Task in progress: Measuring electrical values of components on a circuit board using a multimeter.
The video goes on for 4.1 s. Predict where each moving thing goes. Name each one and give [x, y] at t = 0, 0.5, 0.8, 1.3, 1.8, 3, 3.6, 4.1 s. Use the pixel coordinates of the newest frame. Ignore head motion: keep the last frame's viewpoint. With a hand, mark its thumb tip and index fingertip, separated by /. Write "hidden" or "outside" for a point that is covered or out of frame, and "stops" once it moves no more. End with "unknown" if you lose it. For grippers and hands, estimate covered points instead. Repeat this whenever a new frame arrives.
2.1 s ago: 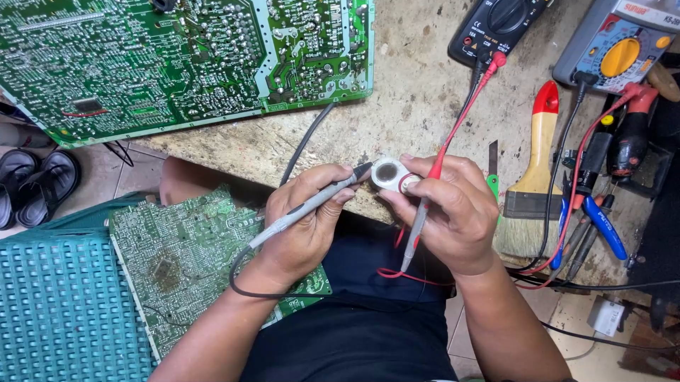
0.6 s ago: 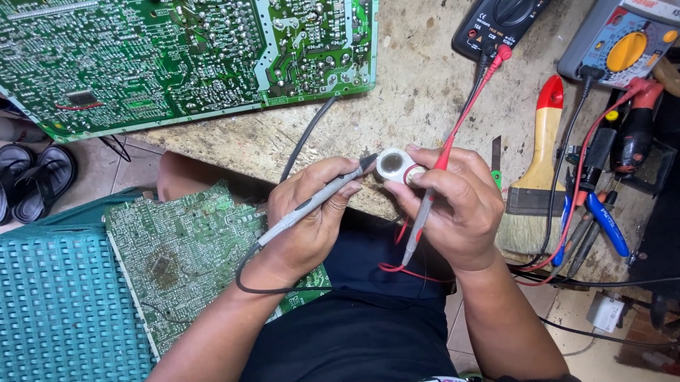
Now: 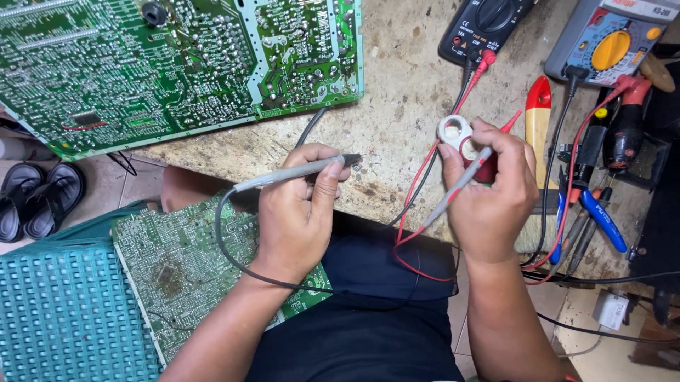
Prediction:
grey test probe with black tip: [297, 172] [306, 167] [307, 167] [309, 167] stops
grey test probe with red tip: [471, 172] [460, 188] [456, 185] stops
left hand: [335, 165]/[339, 161] [341, 161]/[341, 155] [344, 163]/[342, 155] [344, 163]/[342, 158] [347, 162]/[346, 159] stops
right hand: [446, 146]/[477, 138] [414, 171]/[417, 157] [407, 170]/[406, 160] [405, 170]/[404, 160] [407, 173]/[405, 162] stops

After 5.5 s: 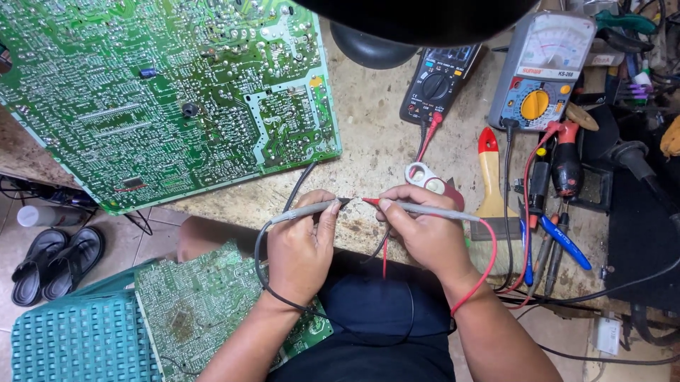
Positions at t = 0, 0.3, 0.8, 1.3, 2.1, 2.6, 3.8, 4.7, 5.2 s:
grey test probe with black tip: [309, 210] [310, 211] [311, 211] [309, 211] [287, 230] [273, 229] [271, 234] [262, 245] [259, 245]
grey test probe with red tip: [421, 209] [420, 210] [422, 210] [420, 211] [414, 279] [359, 263] [363, 269] [353, 281] [353, 277]
left hand: [334, 203]/[331, 203] [335, 204]/[333, 204] [336, 205]/[333, 204] [334, 204]/[332, 205] [319, 230]/[326, 226] [307, 213]/[326, 213] [317, 219]/[326, 220] [305, 230]/[320, 230] [305, 227]/[316, 230]
right hand: [383, 204]/[379, 198] [383, 204]/[379, 199] [384, 204]/[380, 199] [383, 206]/[379, 199] [381, 258]/[386, 242] [437, 105]/[442, 98] [443, 81]/[441, 85] [444, 93]/[438, 85] [397, 122]/[438, 104]

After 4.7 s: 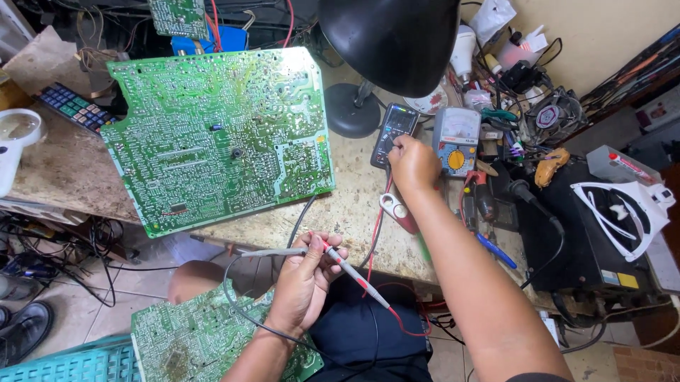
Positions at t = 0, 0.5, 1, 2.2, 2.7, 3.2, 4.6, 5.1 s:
grey test probe with black tip: [282, 251] [280, 251] [285, 244] [310, 232] [308, 234] [307, 235] [313, 229] [314, 229]
grey test probe with red tip: [354, 275] [353, 271] [359, 262] [403, 223] [428, 197] [412, 157] [397, 221] [396, 221]
left hand: [316, 236]/[326, 238] [316, 235]/[323, 237] [321, 228]/[327, 229] [338, 217]/[338, 206] [332, 222]/[330, 216] stops
right hand: [399, 151]/[394, 146] [371, 167]/[397, 155] [387, 198]/[387, 172] [384, 217]/[379, 216] [411, 190]/[405, 181] [404, 151]/[405, 153] [376, 222]/[376, 216] [374, 221]/[374, 215]

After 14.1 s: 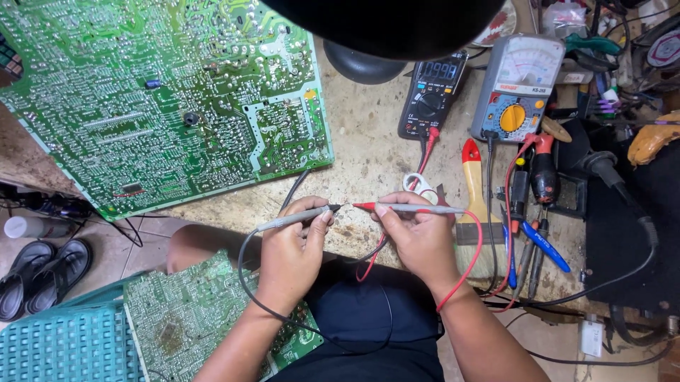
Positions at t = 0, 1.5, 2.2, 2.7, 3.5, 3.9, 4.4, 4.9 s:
grey test probe with black tip: [299, 216] [300, 217] [184, 161] [176, 142] [174, 144] [177, 144] stops
grey test probe with red tip: [409, 208] [409, 209] [351, 126] [296, 150] [296, 144] stops
left hand: [324, 213]/[325, 204] [326, 216]/[329, 208] [216, 126]/[211, 116] [209, 113]/[207, 108] [205, 115]/[205, 108] [208, 115]/[206, 109] [211, 113]/[207, 105] [210, 113]/[205, 103]
right hand: [379, 209]/[382, 199] [380, 210]/[378, 209] [310, 101]/[316, 75] [259, 126]/[258, 117] [262, 125]/[258, 112] stops

